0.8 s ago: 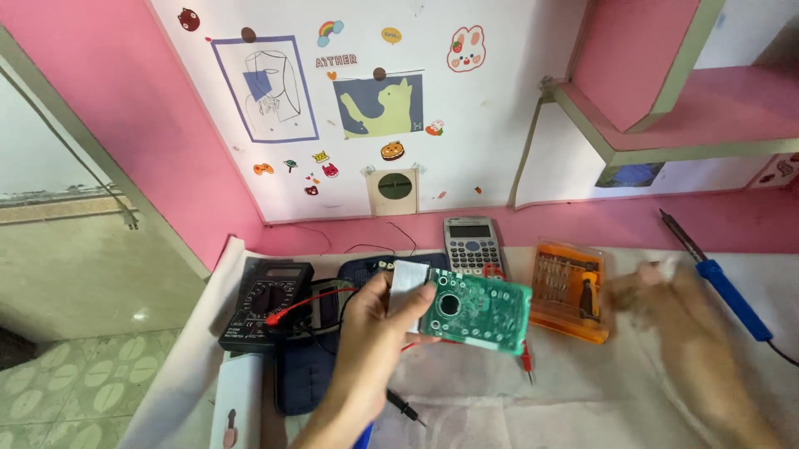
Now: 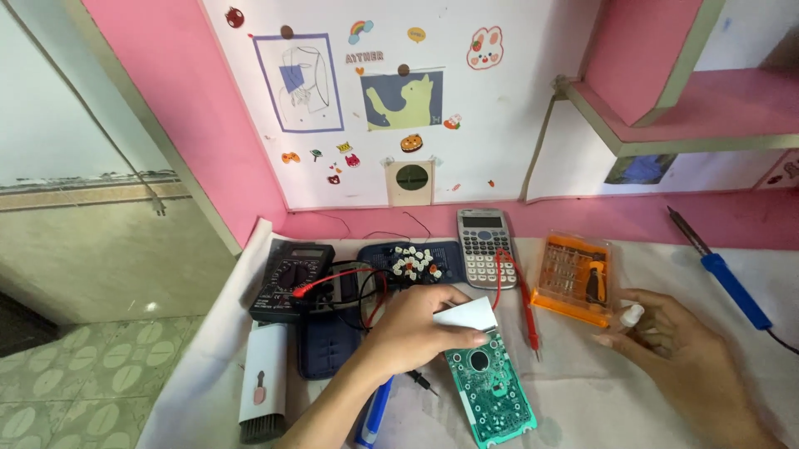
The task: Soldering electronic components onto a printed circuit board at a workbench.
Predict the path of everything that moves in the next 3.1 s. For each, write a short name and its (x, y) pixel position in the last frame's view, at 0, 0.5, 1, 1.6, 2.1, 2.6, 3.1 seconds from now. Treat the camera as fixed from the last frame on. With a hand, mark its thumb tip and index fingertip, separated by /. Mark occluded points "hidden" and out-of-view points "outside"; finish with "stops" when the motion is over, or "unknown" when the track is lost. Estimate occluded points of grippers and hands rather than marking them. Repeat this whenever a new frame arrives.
white cleaning brush: (265, 380) (265, 380) (267, 376) (270, 370) (222, 378) (406, 308) (499, 356)
left hand: (483, 342)/(479, 318) (478, 332)/(472, 304) (323, 335)/(295, 300) (290, 370)/(252, 334) (253, 369)/(239, 331) (445, 326)/(412, 278) (542, 391)/(517, 339)
right hand: (602, 340)/(616, 294) (614, 371)/(659, 311) (515, 344)/(500, 332) (519, 338)/(506, 330) (512, 373)/(501, 351) (545, 444)/(499, 349) (531, 429)/(495, 322)

